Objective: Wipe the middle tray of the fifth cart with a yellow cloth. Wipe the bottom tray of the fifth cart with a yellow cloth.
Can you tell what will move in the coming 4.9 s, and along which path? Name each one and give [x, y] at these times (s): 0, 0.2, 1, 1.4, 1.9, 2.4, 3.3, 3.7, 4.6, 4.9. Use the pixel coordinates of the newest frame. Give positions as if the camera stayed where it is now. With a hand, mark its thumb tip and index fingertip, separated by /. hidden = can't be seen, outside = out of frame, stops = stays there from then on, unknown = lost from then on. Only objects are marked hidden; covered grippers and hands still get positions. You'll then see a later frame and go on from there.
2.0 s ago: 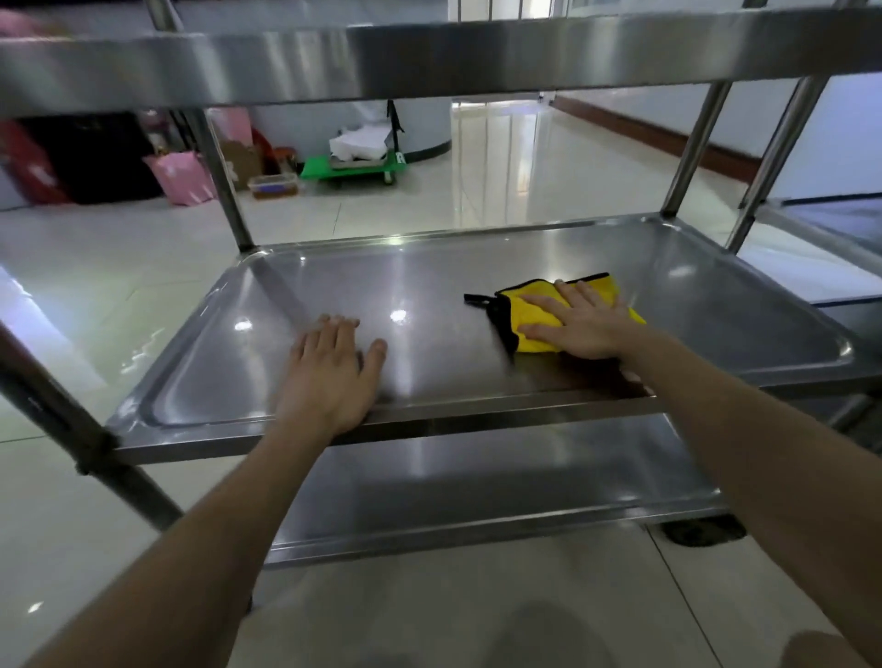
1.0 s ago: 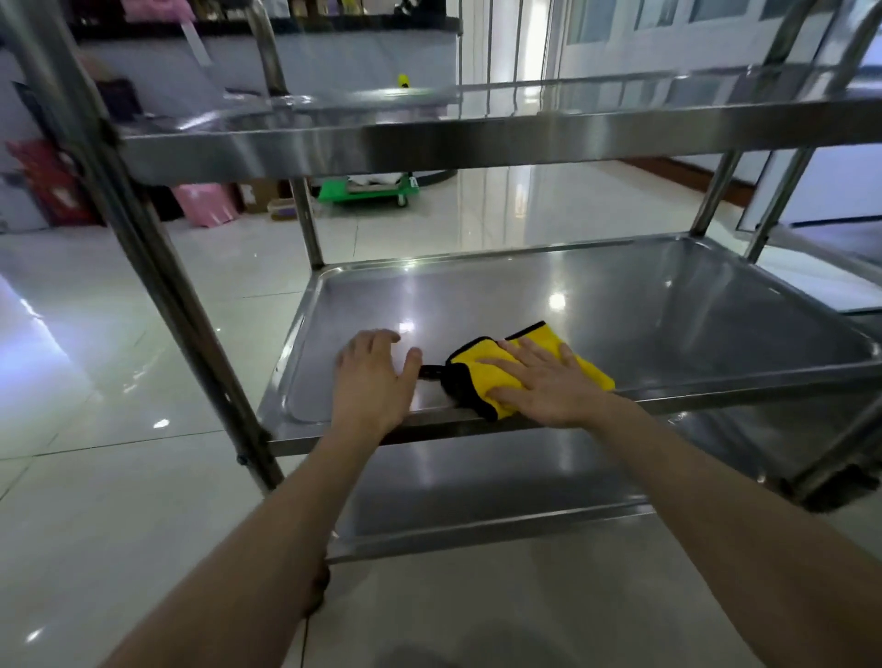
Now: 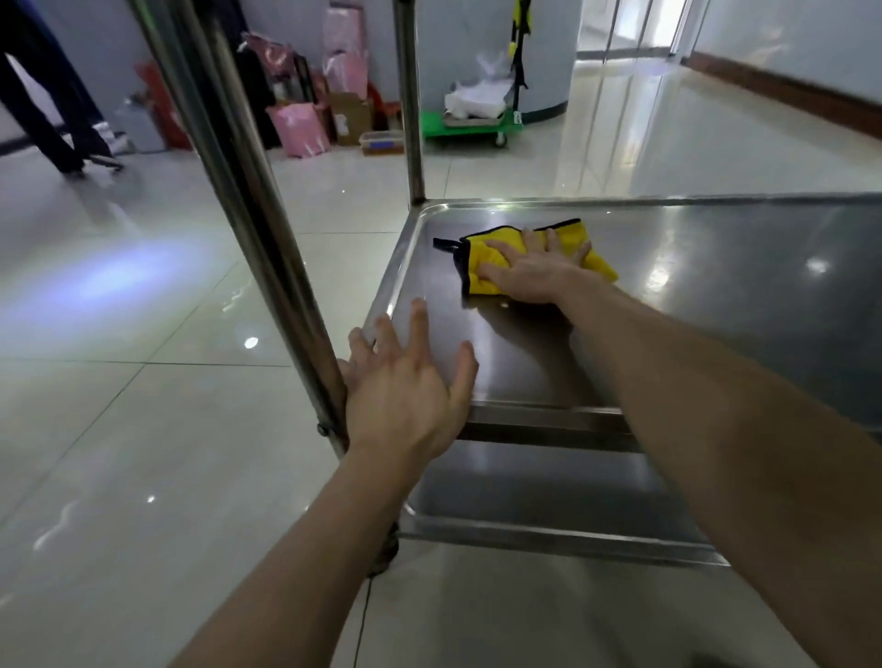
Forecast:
yellow cloth with black trim: [526, 260] [530, 286] [516, 300] [451, 267] [458, 376] [438, 377] [475, 408] [440, 528] [519, 610] [495, 572]
left hand: [468, 343]/[419, 300] [462, 342]/[419, 302] [334, 280]/[325, 320] [334, 285]/[326, 315] [340, 285]/[324, 321] [308, 402]/[266, 397] [379, 420]/[374, 414] [372, 456]/[378, 456] [501, 563]/[494, 548] [468, 520]/[465, 507]
right hand: [476, 265]/[491, 242] [485, 294]/[492, 263] [461, 308]/[475, 275] [394, 274]/[417, 245] [397, 413]/[408, 340] [489, 349]/[480, 324] [569, 366]/[558, 357] [545, 449]/[546, 458] [538, 565]/[541, 503] [570, 586]/[577, 579]

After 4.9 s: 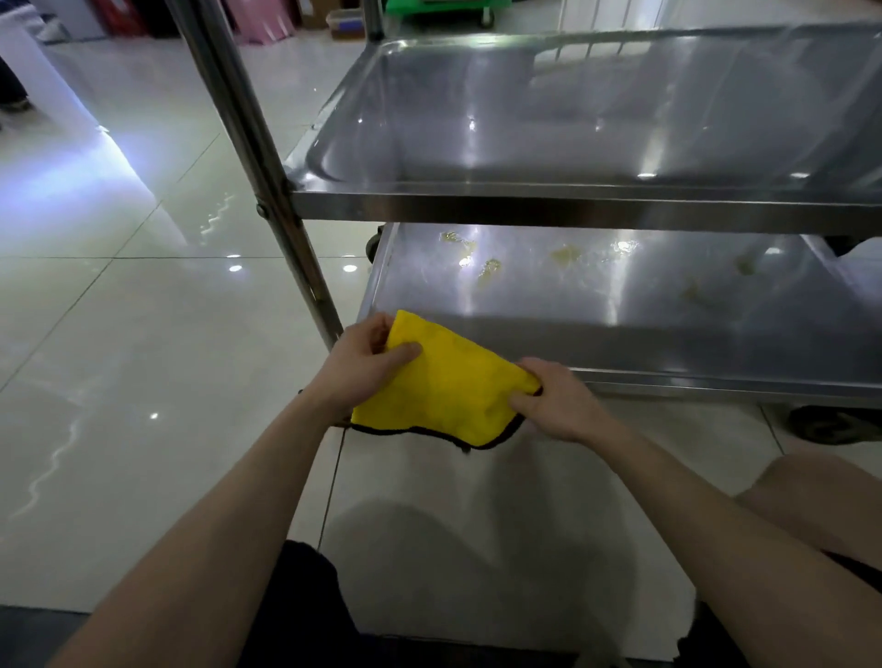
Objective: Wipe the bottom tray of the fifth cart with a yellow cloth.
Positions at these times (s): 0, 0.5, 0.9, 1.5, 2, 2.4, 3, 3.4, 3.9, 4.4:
yellow cloth with black trim: [441, 388] [448, 346] [453, 337] [416, 316] [441, 336] [516, 314] [416, 322] [522, 334] [469, 289] [528, 341]
left hand: [417, 344]/[414, 334] [373, 368]/[340, 376] [344, 292]/[343, 313] [340, 300]/[341, 321] [338, 300]/[339, 319] [340, 305]/[341, 317] stops
right hand: [508, 397]/[517, 396] [468, 361]/[470, 333] [407, 349]/[417, 317] [375, 331]/[379, 298] [411, 353]/[402, 322] [482, 322]/[480, 290] [379, 340]/[378, 308] [493, 343]/[485, 312] [426, 296]/[432, 269] [499, 351]/[488, 320]

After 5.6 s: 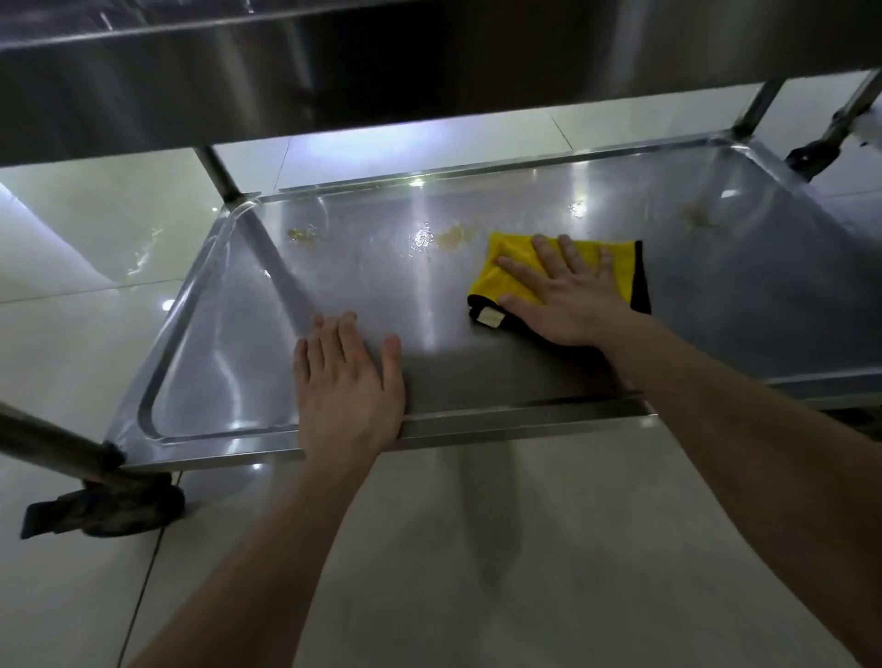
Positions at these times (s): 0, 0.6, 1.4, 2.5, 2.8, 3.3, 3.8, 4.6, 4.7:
yellow cloth with black trim: [560, 281] [506, 340] [782, 311] [831, 300] [686, 266] [755, 332] [722, 273] [602, 297] [569, 292]
left hand: [384, 337]/[347, 315] [368, 336]/[343, 319] [565, 320]/[514, 291] [552, 329]/[508, 301] [555, 328]/[511, 296] [546, 328]/[501, 297] [556, 326]/[513, 295] [379, 343]/[352, 320] [374, 340]/[347, 316]
right hand: [502, 292]/[506, 250] [472, 373]/[451, 321] [737, 319]/[721, 272] [778, 304]/[763, 259] [623, 269]/[628, 233] [717, 353]/[696, 299] [661, 275]/[661, 237] [550, 315]/[540, 267] [518, 310]/[510, 263]

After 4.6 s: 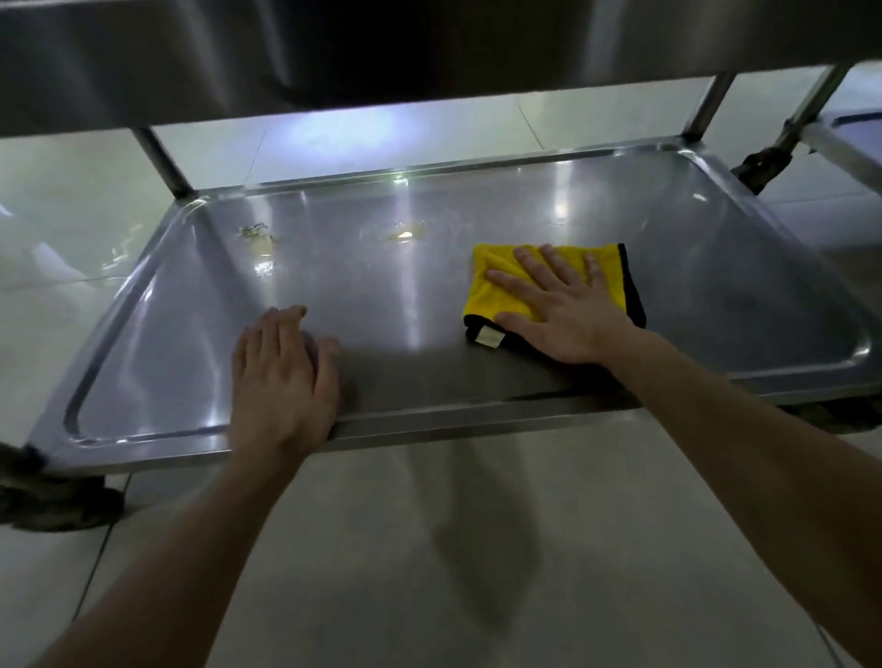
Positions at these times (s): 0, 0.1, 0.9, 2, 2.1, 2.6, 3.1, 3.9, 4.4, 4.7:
yellow cloth with black trim: [551, 293] [519, 289] [404, 369] [273, 323] [273, 351] [278, 370] [206, 311] [193, 431] outside hidden
left hand: [325, 337]/[302, 314] [320, 334]/[297, 310] [272, 332]/[266, 313] [146, 366]/[116, 330] [146, 364]/[115, 331] outside outside outside outside unknown
right hand: [499, 311]/[493, 264] [468, 305]/[464, 260] [364, 411]/[345, 356] [214, 359]/[212, 312] [216, 396]/[207, 344] [223, 413]/[213, 363] [134, 346]/[144, 300] [202, 465]/[115, 452] unknown

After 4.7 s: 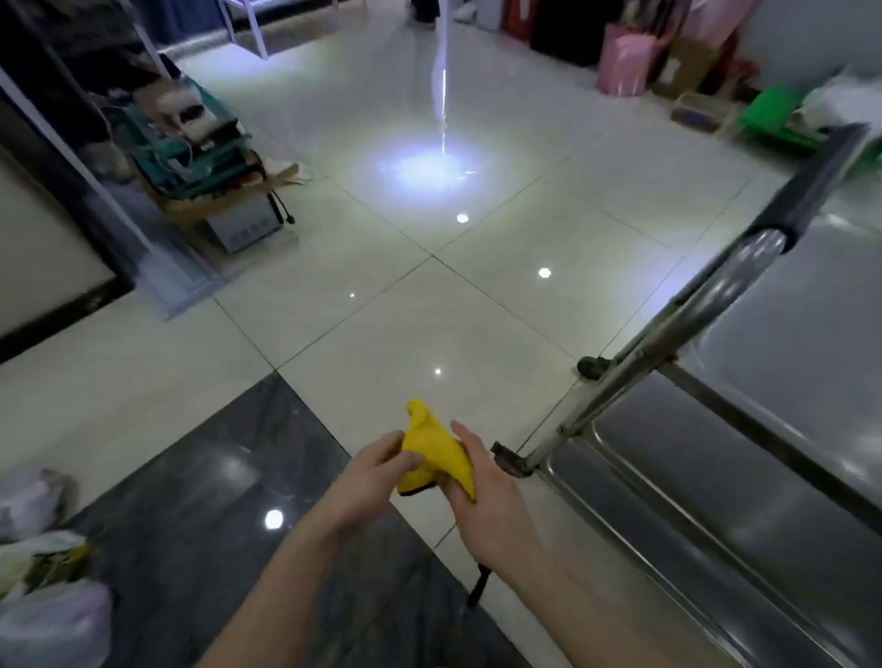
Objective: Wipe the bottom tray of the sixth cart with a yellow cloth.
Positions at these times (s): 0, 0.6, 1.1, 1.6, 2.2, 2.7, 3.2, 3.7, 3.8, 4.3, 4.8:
yellow cloth with black trim: [434, 450] [303, 246] [492, 107] [602, 34] [859, 40] outside outside outside outside outside outside
left hand: [418, 455]/[418, 459] [330, 206]/[333, 190] [454, 99]/[460, 88] [635, 19]/outside [787, 49]/[796, 49] outside outside outside outside outside outside
right hand: [440, 472]/[454, 419] [413, 229]/[426, 136] [540, 97]/[541, 103] [630, 36]/[656, 29] outside/[878, 33] outside outside outside outside outside outside

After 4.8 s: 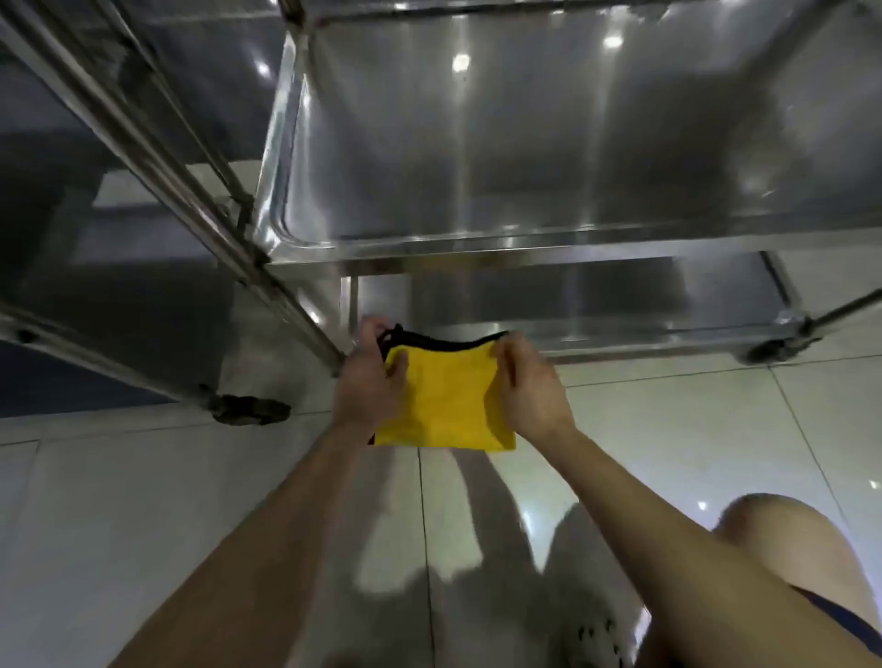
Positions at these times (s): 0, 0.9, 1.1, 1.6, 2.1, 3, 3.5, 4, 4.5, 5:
yellow cloth with black trim: [444, 393] [440, 349] [428, 320] [389, 233] [441, 322] [384, 308] [429, 316] [527, 323] [558, 314] [545, 247]
left hand: [401, 355]/[391, 330] [323, 312]/[329, 336] [321, 318]/[330, 338] [320, 321]/[326, 346] [325, 327]/[335, 344] [318, 323]/[330, 341] [318, 325]/[328, 336] [372, 353]/[330, 355] [480, 374]/[464, 291] [482, 373]/[467, 294]
right hand: [509, 357]/[502, 352] [404, 366]/[420, 328] [391, 336]/[407, 300] [352, 251]/[370, 222] [420, 342]/[418, 311] [368, 339]/[356, 306] [385, 331]/[421, 294] [492, 322]/[507, 290] [526, 319]/[536, 282] [505, 251]/[522, 219]

